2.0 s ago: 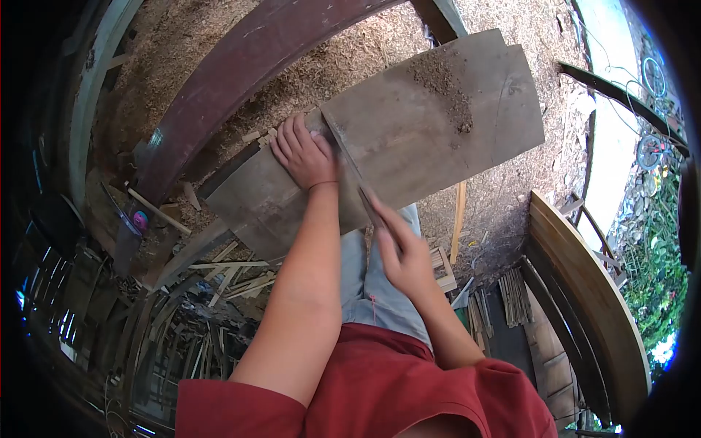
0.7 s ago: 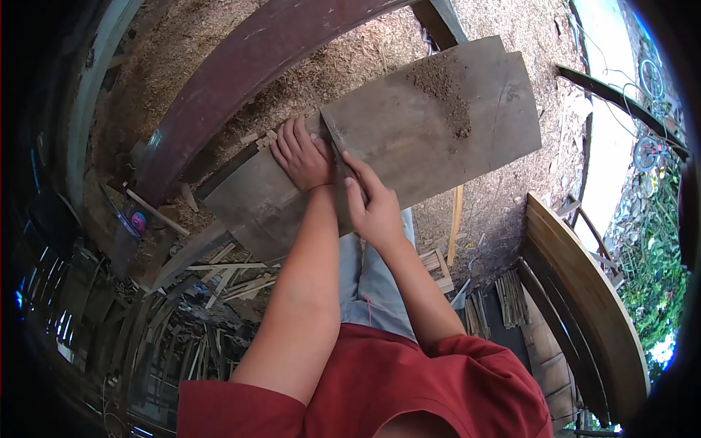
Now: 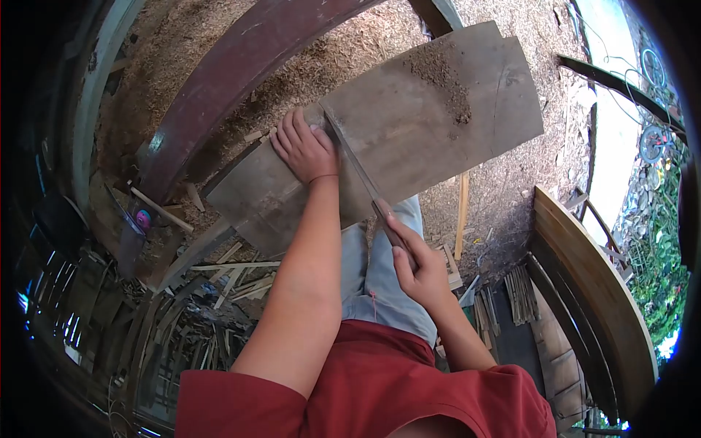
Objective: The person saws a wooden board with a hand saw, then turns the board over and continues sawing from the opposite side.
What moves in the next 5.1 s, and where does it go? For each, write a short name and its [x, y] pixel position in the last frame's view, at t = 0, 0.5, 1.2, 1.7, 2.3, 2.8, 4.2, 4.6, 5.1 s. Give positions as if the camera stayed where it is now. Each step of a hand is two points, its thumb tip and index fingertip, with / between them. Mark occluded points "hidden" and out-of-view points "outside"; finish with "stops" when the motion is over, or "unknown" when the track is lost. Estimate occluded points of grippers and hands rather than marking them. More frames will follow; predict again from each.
hand saw with wooden handle: [368, 184] [368, 182] [345, 151] [337, 144] [333, 131] [330, 129] [352, 178] [352, 161] [344, 147]
wide gray-brown wooden board: [382, 131] [383, 132] [366, 154] [356, 158] [347, 155] [351, 150] [369, 135] [374, 132] [376, 132]
right hand: [392, 248]/[392, 217] [390, 236]/[389, 206] [353, 172]/[351, 147] [357, 170]/[352, 147] [348, 153]/[344, 133] [344, 151]/[340, 129] [365, 222]/[367, 188] [365, 203]/[367, 172] [356, 189]/[359, 156]

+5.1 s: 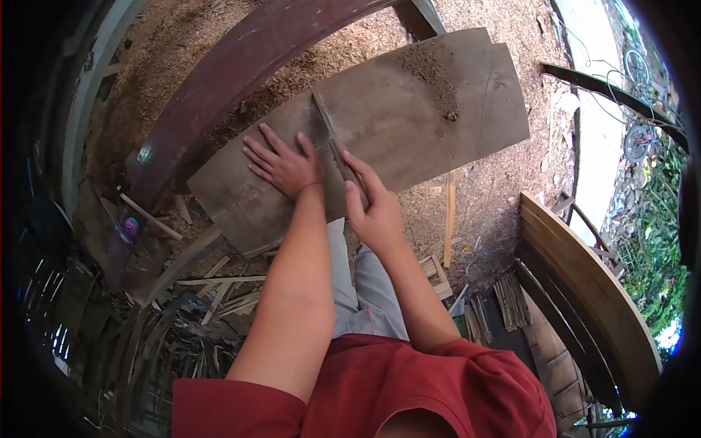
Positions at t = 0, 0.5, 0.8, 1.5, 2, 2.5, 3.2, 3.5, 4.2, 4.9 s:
hand saw with wooden handle: [336, 146] [338, 149] [343, 149] [357, 174] [355, 166] [343, 143] [356, 166] [342, 144] [345, 140] [359, 173]
right hand: [348, 187]/[351, 155] [348, 187]/[352, 154] [358, 194]/[360, 163] [372, 230]/[365, 202] [368, 219]/[364, 193] [350, 184]/[349, 155] [367, 225]/[366, 195] [350, 188]/[347, 160] [355, 181]/[347, 154] [368, 218]/[363, 191]

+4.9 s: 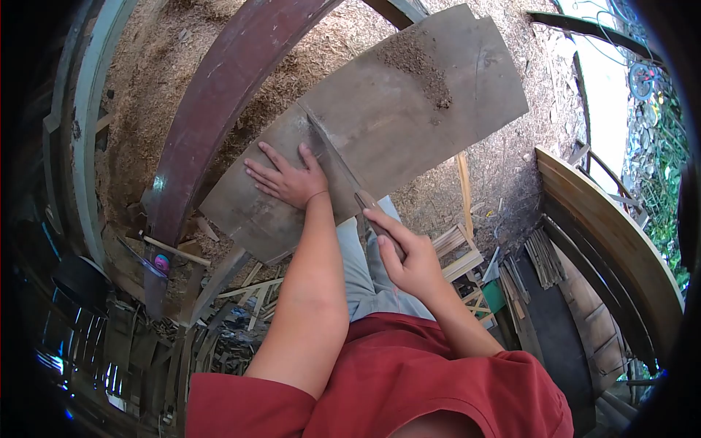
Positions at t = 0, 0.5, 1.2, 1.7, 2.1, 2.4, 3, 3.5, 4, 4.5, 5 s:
hand saw with wooden handle: [356, 186] [351, 179] [345, 170] [353, 177] [357, 182] [332, 147] [358, 185] [354, 178] [346, 168] [333, 152] [330, 147]
right hand: [374, 228]/[364, 203] [365, 226]/[359, 197] [363, 219]/[357, 190] [369, 222]/[363, 195] [373, 230]/[366, 202] [340, 181]/[335, 158] [376, 232]/[369, 202] [370, 231]/[364, 202] [367, 213]/[361, 184] [353, 196]/[343, 167] [347, 188]/[338, 165]

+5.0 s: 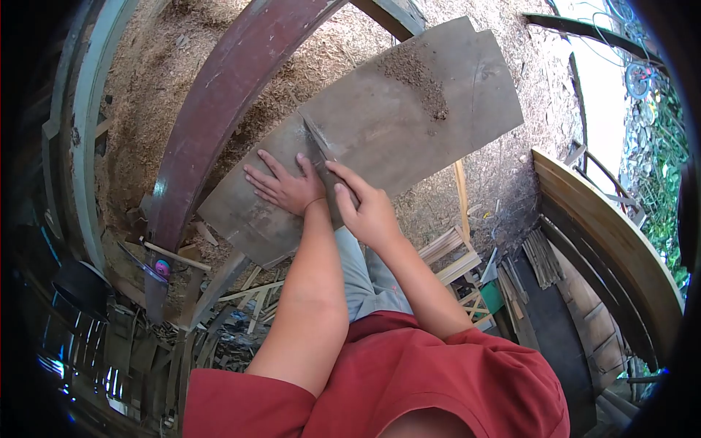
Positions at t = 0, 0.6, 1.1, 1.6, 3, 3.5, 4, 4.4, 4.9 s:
hand saw with wooden handle: [328, 157] [354, 190] [360, 200] [356, 194] [334, 161] [332, 161] [337, 170] [336, 166] [353, 192]
right hand: [345, 197]/[335, 174] [377, 243]/[370, 217] [378, 252]/[373, 224] [378, 244]/[371, 219] [350, 204]/[342, 178] [350, 200]/[342, 175] [355, 209]/[345, 182] [351, 206]/[343, 177] [374, 246]/[364, 218]

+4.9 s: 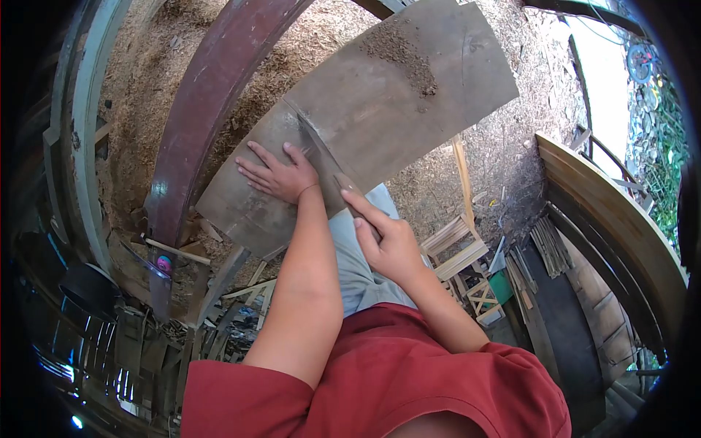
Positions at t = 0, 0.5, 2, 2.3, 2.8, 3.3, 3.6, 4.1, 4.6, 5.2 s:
hand saw with wooden handle: [337, 172] [338, 171] [336, 168] [342, 176] [350, 184] [339, 168] [344, 178] [350, 185] [343, 170] [321, 145]
right hand: [362, 227]/[349, 198] [358, 216]/[350, 188] [358, 210]/[349, 183] [361, 224]/[352, 195] [369, 231]/[361, 202] [356, 212]/[349, 183] [359, 223]/[352, 194] [367, 231]/[360, 201] [356, 211]/[349, 181] [342, 189]/[332, 161]

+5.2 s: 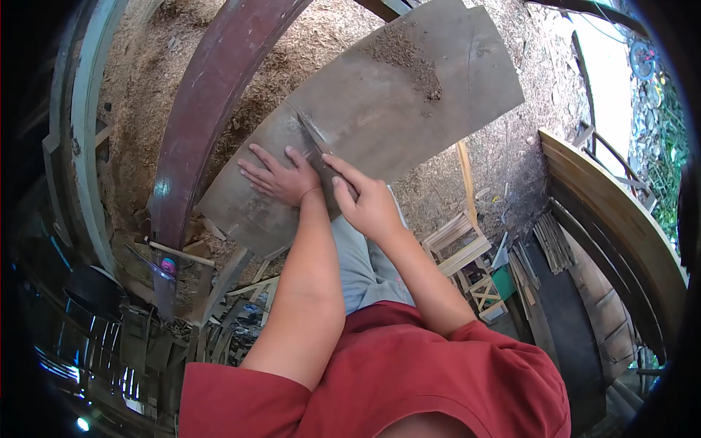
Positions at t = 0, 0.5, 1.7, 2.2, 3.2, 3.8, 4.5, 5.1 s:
hand saw with wooden handle: [323, 150] [330, 161] [331, 158] [324, 150] [350, 185] [344, 174] [352, 186] [352, 183]
right hand: [345, 195]/[334, 167] [351, 203]/[341, 177] [352, 200]/[343, 172] [345, 193]/[335, 167] [367, 228]/[359, 201] [363, 218]/[354, 190] [366, 229]/[360, 200] [370, 224]/[360, 195]

